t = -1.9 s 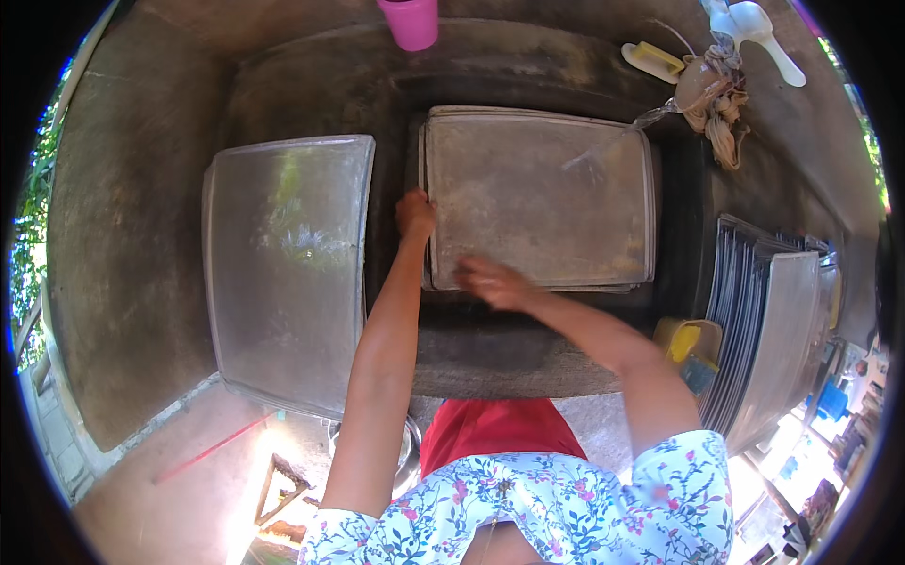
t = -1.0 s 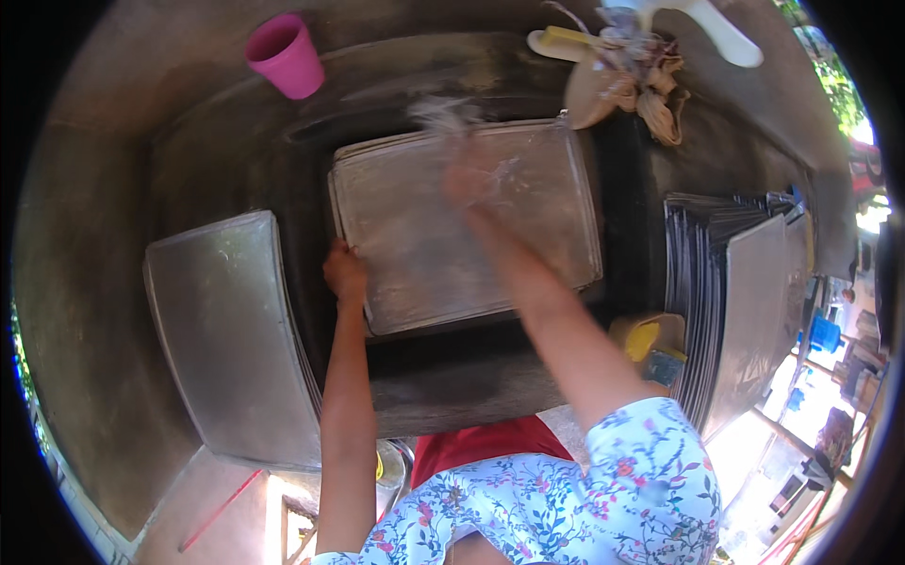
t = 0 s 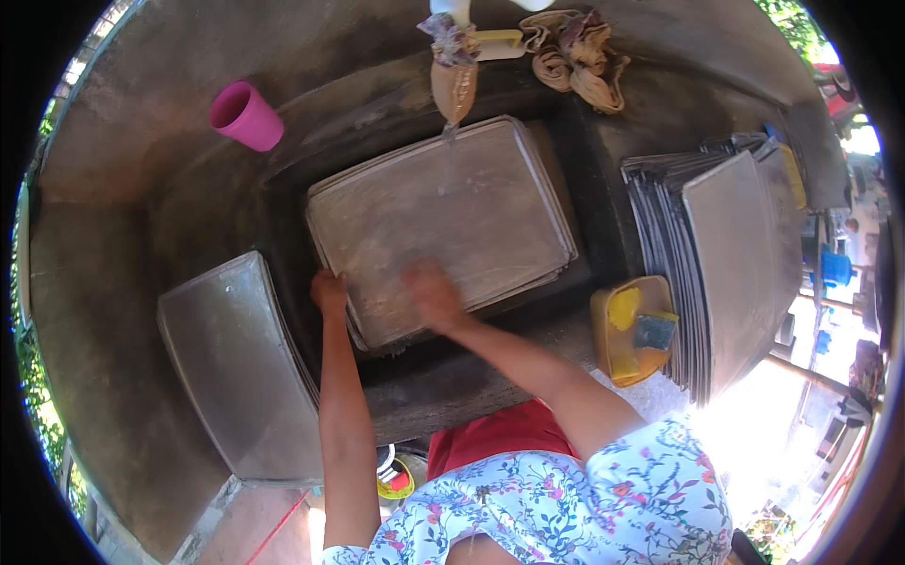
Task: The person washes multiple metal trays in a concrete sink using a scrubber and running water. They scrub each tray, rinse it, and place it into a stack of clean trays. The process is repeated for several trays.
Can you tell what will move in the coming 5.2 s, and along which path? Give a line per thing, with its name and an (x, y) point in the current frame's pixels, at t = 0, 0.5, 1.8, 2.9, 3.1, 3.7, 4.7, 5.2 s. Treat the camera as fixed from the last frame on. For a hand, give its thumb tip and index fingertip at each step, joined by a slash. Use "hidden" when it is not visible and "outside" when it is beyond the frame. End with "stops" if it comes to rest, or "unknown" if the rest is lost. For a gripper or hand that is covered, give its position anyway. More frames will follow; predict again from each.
metal tray: (436, 229) (436, 229) (266, 390) (243, 376) stops
dark scouring pad: (421, 280) (520, 257) (358, 301) (411, 256) (520, 175) (444, 169) (380, 180) (375, 216)
left hand: (341, 274)/(332, 278) (342, 272)/(334, 276) (288, 467)/(274, 464) (363, 299)/(348, 283) (364, 302)/(348, 285) (365, 303)/(349, 285) (368, 296)/(355, 280) (368, 294)/(355, 277)
right hand: (418, 293)/(408, 275) (517, 249)/(529, 228) (332, 285)/(331, 269) (401, 253)/(398, 239) (507, 167)/(507, 153) (443, 151)/(445, 134) (374, 183)/(371, 164) (374, 226)/(369, 205)

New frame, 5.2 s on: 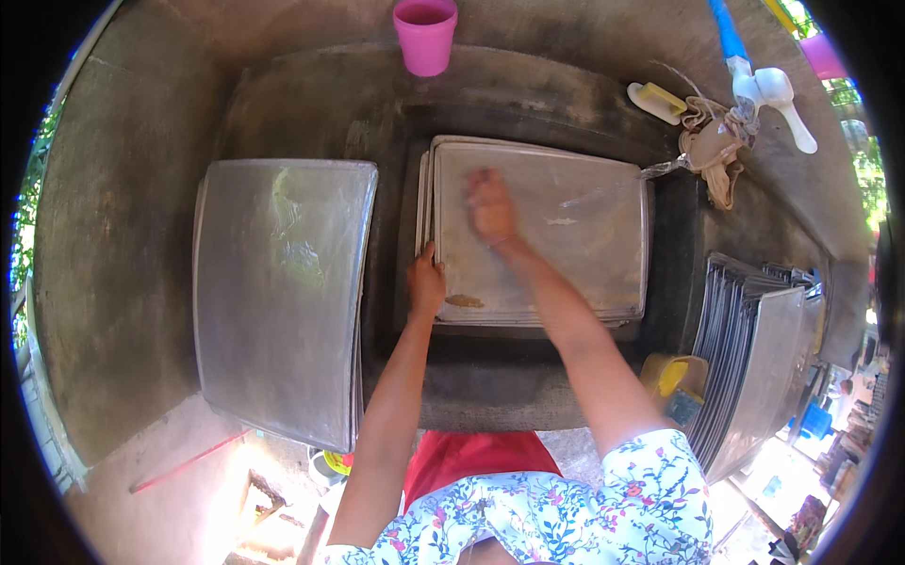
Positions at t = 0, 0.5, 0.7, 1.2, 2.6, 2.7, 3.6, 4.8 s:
metal tray: (542, 230) (542, 230) (542, 230) (542, 230) (542, 230) (542, 230) (543, 239) (273, 313)
dark scouring pad: (479, 195) (464, 237) (492, 287) (611, 290) (597, 284) (604, 279) (623, 277) (519, 254)
left hand: (439, 266)/(432, 244) (430, 231)/(431, 237) (435, 226)/(433, 238) (434, 256)/(427, 246) (432, 254)/(423, 251) (432, 255)/(423, 253) (438, 250)/(428, 252) (271, 405)/(233, 406)
right hand: (475, 204)/(479, 182) (460, 249)/(458, 240) (482, 292)/(479, 286) (611, 282)/(613, 269) (603, 279)/(614, 268) (605, 265)/(618, 255) (625, 270)/(633, 259) (508, 250)/(517, 243)

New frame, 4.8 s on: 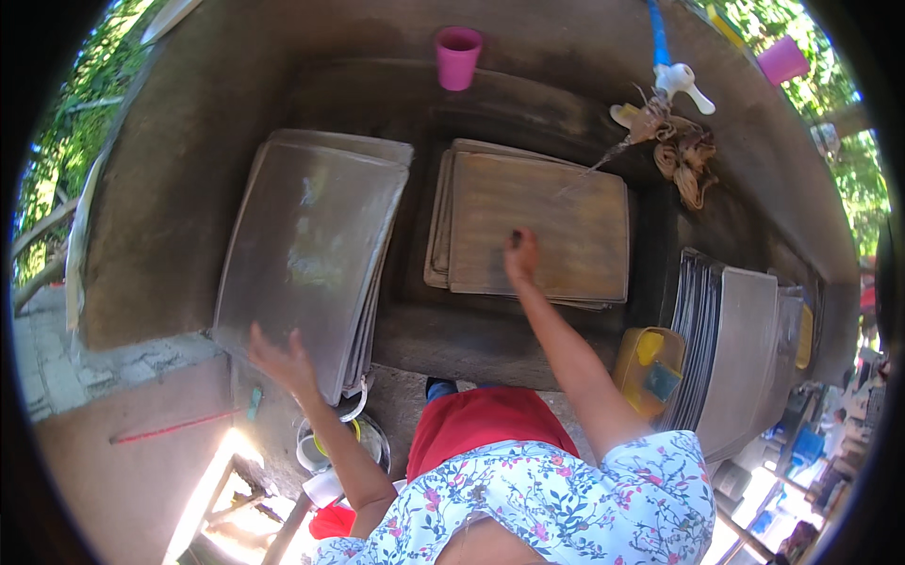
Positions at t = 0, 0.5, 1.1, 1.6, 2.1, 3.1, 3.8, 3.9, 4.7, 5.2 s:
dark scouring pad: (516, 240) (601, 222) (562, 195) (562, 195) (477, 180) (466, 166) (513, 226) (513, 214) (599, 278) (607, 277)
left hand: (289, 334)/(255, 327) (447, 254)/(443, 227) (442, 255)/(438, 228) (444, 254)/(442, 225) (444, 257)/(440, 231) (454, 254)/(448, 228) (451, 233)/(448, 234) (449, 229)/(448, 234) (453, 244)/(447, 236) (442, 220)/(439, 209)
right hand: (507, 236)/(515, 231) (597, 210)/(603, 205) (562, 187)/(567, 183) (568, 195)/(571, 187) (469, 199)/(471, 183) (469, 185)/(464, 168) (489, 255)/(482, 244) (492, 247)/(487, 235) (591, 274)/(594, 265) (592, 273)/(601, 258)

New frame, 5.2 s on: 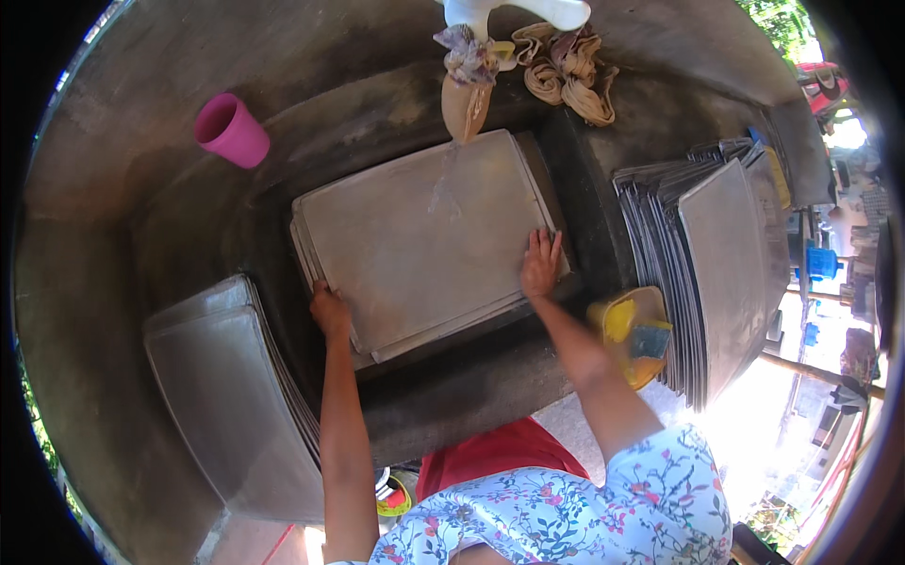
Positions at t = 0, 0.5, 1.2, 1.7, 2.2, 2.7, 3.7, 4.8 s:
metal tray: (427, 243) (427, 243) (427, 243) (427, 243) (427, 243) (420, 245) (234, 415) (234, 415)
dark scouring pad: (540, 246) (470, 236) (427, 272) (517, 179) (340, 269) (544, 269) (357, 280) (496, 156)
left hand: (336, 292)/(327, 284) (336, 294)/(326, 288) (335, 290)/(325, 290) (338, 291)/(327, 291) (330, 281)/(327, 286) (334, 283)/(328, 295) (278, 467)/(258, 470) (363, 324)/(347, 300)
right hand: (521, 249)/(523, 228) (461, 237)/(465, 220) (424, 280)/(424, 266) (507, 182)/(514, 163) (346, 288)/(333, 270) (546, 251)/(547, 241) (342, 282)/(339, 264) (494, 149)/(499, 138)

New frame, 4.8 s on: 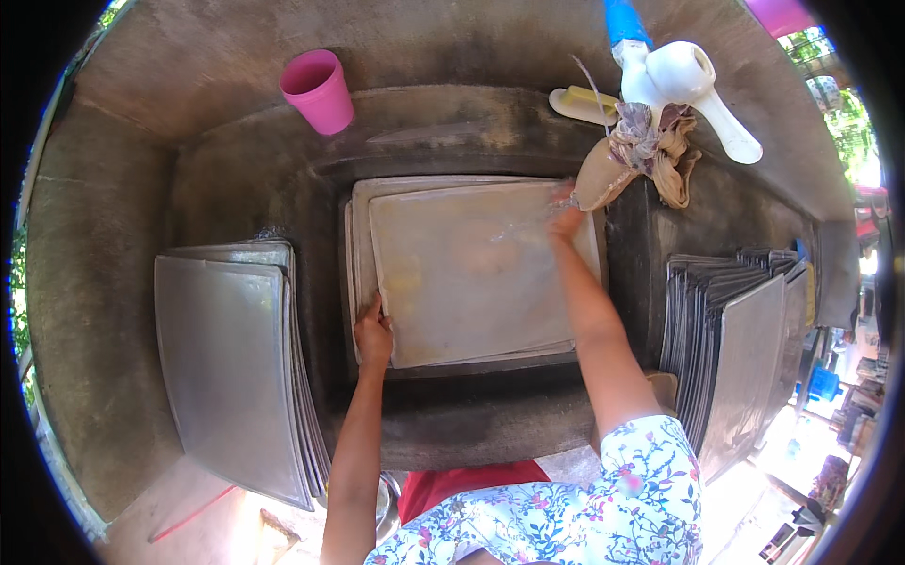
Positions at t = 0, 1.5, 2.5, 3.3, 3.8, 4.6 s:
dark scouring pad: (564, 202) (403, 196) (429, 347) (589, 240) (563, 193) (579, 269)
left hand: (386, 324)/(378, 295) (403, 315)/(393, 287) (396, 297)/(386, 276) (386, 283)/(375, 265) (385, 286)/(373, 267) (397, 278)/(379, 259)
right hand: (565, 195)/(572, 185) (402, 219)/(396, 201) (433, 347)/(422, 340) (566, 251)/(575, 235) (554, 196)/(561, 183) (556, 264)/(573, 251)

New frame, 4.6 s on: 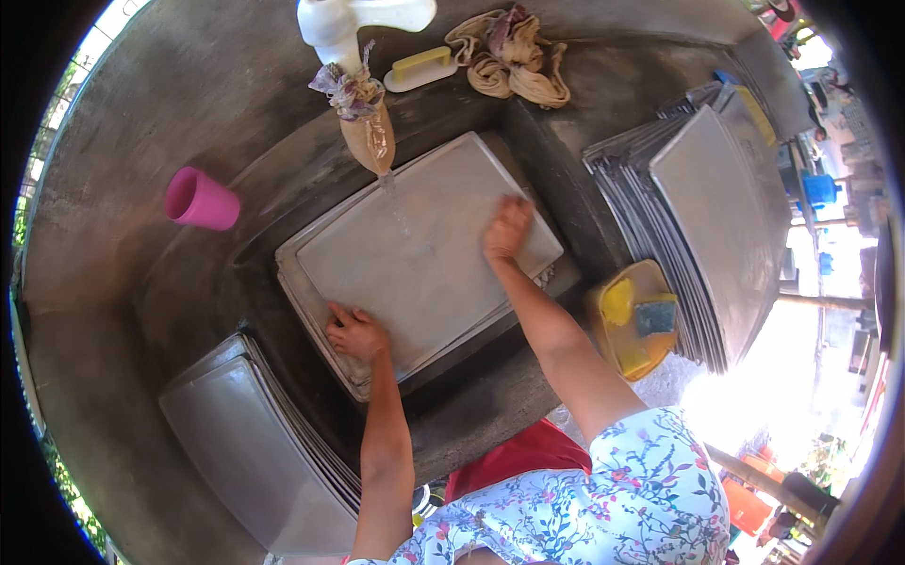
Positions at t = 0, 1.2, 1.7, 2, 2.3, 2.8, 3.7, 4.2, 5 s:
metal tray: (421, 254) (433, 250) (330, 388) (283, 445) (283, 461) (286, 412) (285, 392) (300, 401) (289, 441)
stack of metal trays: (260, 451) (260, 451) (260, 451) (260, 451) (260, 451) (260, 451) (282, 441) (293, 452) (282, 491)
dark scouring pad: (511, 213) (425, 254) (441, 238) stops
white plastic tap handle: (396, 11) (396, 11) (396, 11) (376, 12) (334, 28) (321, 39) stops
left hand: (354, 312)/(330, 304) (377, 309)/(375, 307) (300, 465)/(297, 465) (304, 535)/(293, 534) (332, 543)/(316, 542) (322, 539)/(309, 547) (280, 502)/(291, 493) (306, 511)/(319, 499) outside
right hand: (486, 221)/(494, 201) (424, 266)/(409, 251) (454, 122)/(451, 85) (383, 16)/outside (309, 74)/(316, 17) (322, 402)/(323, 360) (322, 368)/(326, 341) (328, 383)/(333, 348) (327, 371)/(341, 351)

